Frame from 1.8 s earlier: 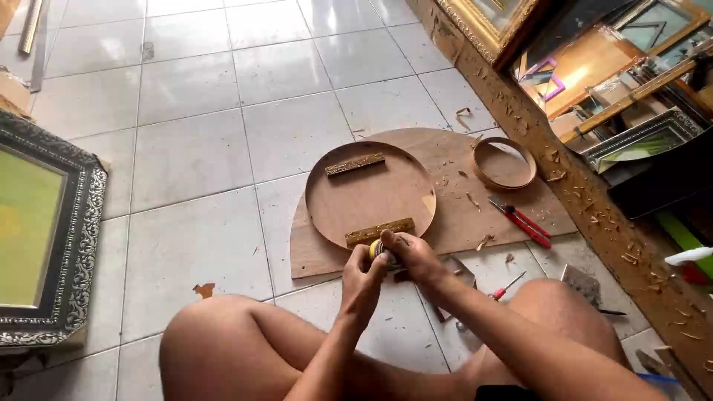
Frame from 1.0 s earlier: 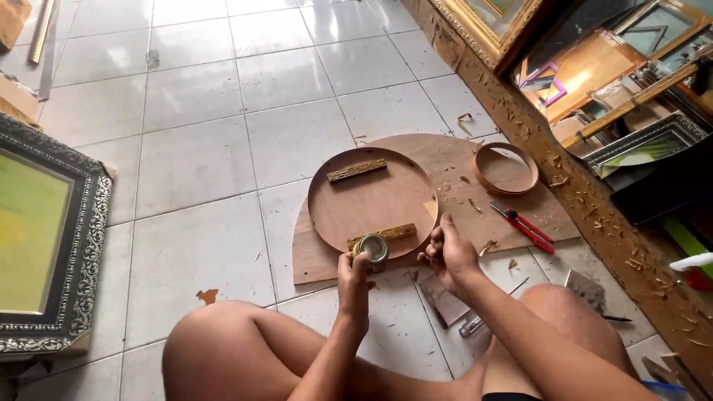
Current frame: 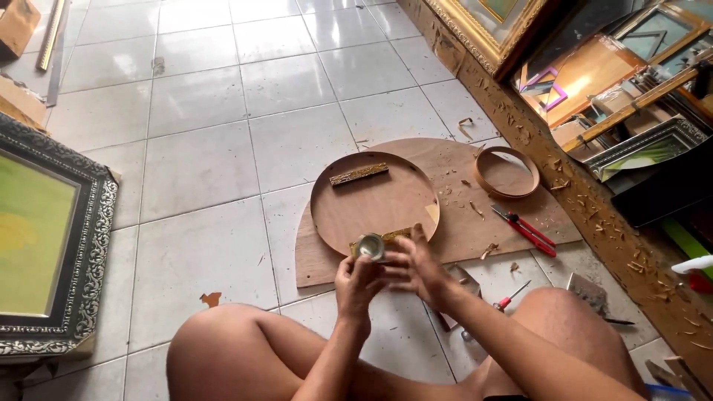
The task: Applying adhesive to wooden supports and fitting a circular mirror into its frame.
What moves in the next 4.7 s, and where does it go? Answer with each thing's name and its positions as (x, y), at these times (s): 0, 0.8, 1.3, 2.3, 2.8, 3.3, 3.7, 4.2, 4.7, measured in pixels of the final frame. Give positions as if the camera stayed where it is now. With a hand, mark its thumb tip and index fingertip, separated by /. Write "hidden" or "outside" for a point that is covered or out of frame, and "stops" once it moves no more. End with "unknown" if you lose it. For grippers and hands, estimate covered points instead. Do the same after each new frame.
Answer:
small yellow adhesive can: (370, 250) (387, 244) (613, 212) outside (635, 196) stops
left hand: (365, 260)/(364, 253) (370, 256)/(371, 255) (387, 254)/(403, 285) (396, 239)/(430, 264) (332, 242)/(374, 234) (351, 289)/(360, 265) (326, 262)/(335, 251) (296, 253)/(320, 243) (302, 261)/(326, 250)
right hand: (420, 225)/(390, 235) (386, 266)/(400, 209) (547, 236)/(559, 207) (701, 218)/outside unknown

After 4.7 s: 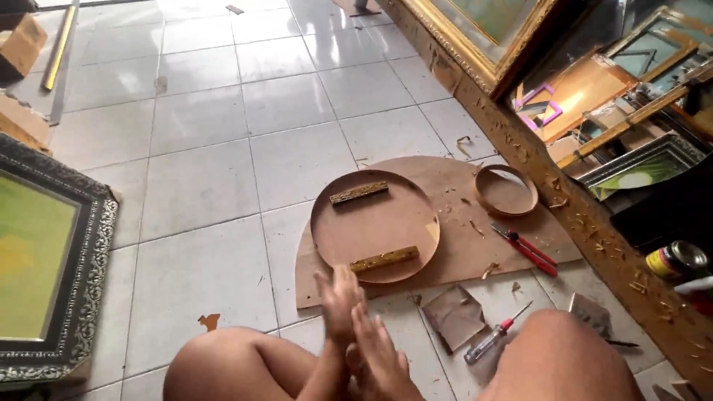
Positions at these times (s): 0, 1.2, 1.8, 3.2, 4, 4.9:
left hand: (319, 279)/(340, 268) (321, 272)/(375, 245) (391, 278)/(400, 266) (345, 260)/(372, 272) (346, 259)/(380, 265) (383, 268)/(386, 261)
right hand: (356, 344)/(355, 309) (412, 277)/(406, 299) (419, 272)/(390, 277) (415, 274)/(363, 275) (416, 275)/(361, 274) (423, 277)/(384, 265)

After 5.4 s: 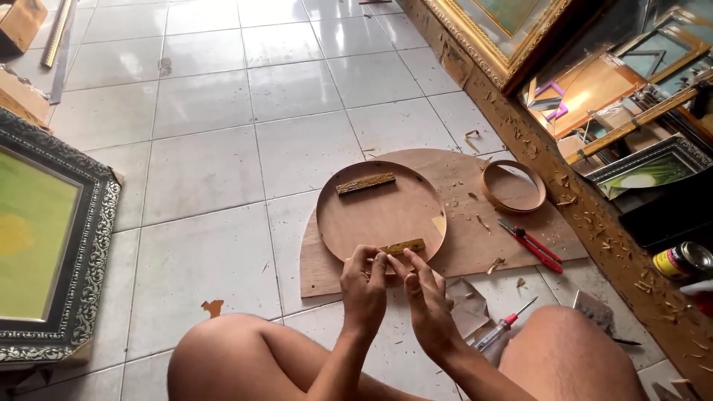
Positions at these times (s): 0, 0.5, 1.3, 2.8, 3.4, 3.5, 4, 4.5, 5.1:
left hand: (382, 256)/(384, 257) (316, 261)/(354, 235) (317, 255)/(361, 231) (463, 340)/(458, 276) (394, 242)/(376, 198) (455, 264)/(438, 220) (476, 285)/(485, 254) (419, 267)/(414, 247) (503, 287)/(495, 247)
right hand: (408, 279)/(389, 258) (362, 318)/(360, 273) (356, 322)/(370, 273) (438, 243)/(381, 242) (457, 244)/(417, 242) (457, 276)/(426, 263) (468, 270)/(439, 255) (536, 244)/(485, 216) (513, 257)/(479, 238)

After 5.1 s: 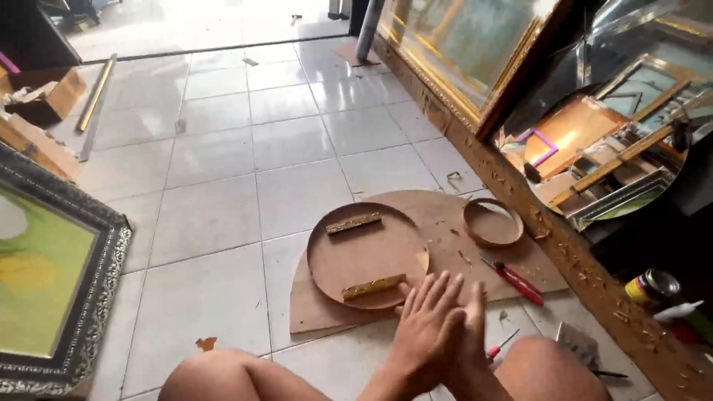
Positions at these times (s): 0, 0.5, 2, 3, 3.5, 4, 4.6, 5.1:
round mirror: (604, 156) (604, 156) (604, 156) (610, 140) (591, 150) (488, 156) (421, 208) (388, 253)
left hand: (461, 308)/(460, 273) (382, 196)/(393, 191) (416, 261)/(428, 247) unknown
right hand: (481, 283)/(450, 266) (441, 292)/(426, 274) (511, 258)/(492, 235) (684, 131)/(709, 113) (664, 149)/(672, 144) (578, 178)/(580, 169) (474, 255)/(472, 249) (446, 265)/(449, 259)

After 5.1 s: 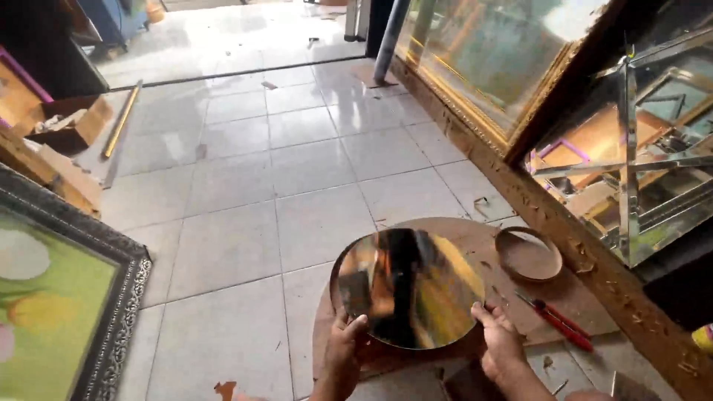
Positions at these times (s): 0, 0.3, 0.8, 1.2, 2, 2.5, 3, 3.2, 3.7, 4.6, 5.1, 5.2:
round mirror: (411, 288) (405, 284) (400, 280) (399, 282) (398, 284) stops
left hand: (362, 319)/(364, 306) (362, 318)/(362, 310) (355, 325)/(343, 309) (355, 325)/(341, 309) (354, 326)/(340, 310) (353, 324)/(339, 308) (353, 325)/(340, 309) (352, 325)/(337, 309) (351, 325)/(332, 308) (353, 324)/(328, 311) (350, 323)/(335, 305) (349, 322)/(335, 309)
right hand: (479, 309)/(481, 301) (473, 303)/(471, 295) (466, 302)/(465, 291) (465, 301)/(464, 289) (462, 304)/(460, 292) (461, 305)/(459, 294) (460, 306)/(460, 296) (459, 308)/(462, 296) (456, 311)/(459, 298) (454, 307)/(464, 301) (462, 302)/(461, 293) (462, 304)/(461, 295)

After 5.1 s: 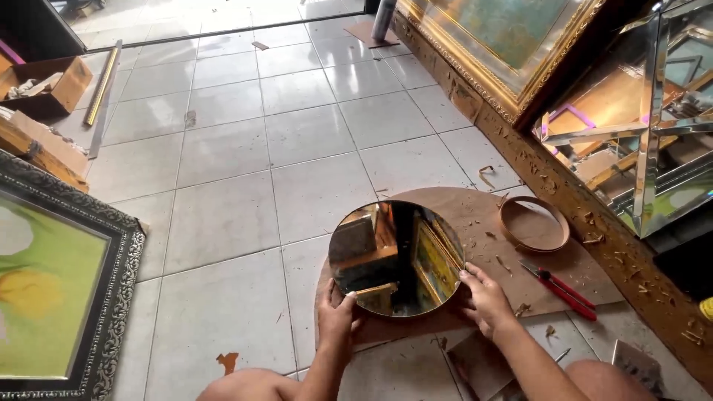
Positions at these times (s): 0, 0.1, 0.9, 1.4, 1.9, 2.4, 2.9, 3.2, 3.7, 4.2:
round mirror: (397, 258) (398, 259) (409, 270) (408, 267) (408, 263) stops
large round wooden frame with two supports: (398, 321) (400, 321) (409, 332) (408, 330) (408, 325) (408, 323) (409, 324) (408, 323) (405, 323) (408, 317)
left hand: (352, 296)/(337, 278) (352, 295)/(336, 282) (347, 286)/(363, 298) (345, 284)/(361, 294) (364, 289)/(373, 294) (361, 283)/(373, 300) (366, 292)/(376, 302) (364, 292)/(376, 304) (362, 292)/(374, 307) (374, 293)/(382, 306)
right hand: (466, 275)/(465, 266) (466, 276)/(465, 268) (477, 273)/(467, 281) (475, 275)/(469, 287) (460, 288)/(454, 290) (459, 286)/(453, 288) (462, 285)/(454, 288) (461, 285)/(455, 288) (443, 304)/(433, 300) (443, 301)/(437, 309)

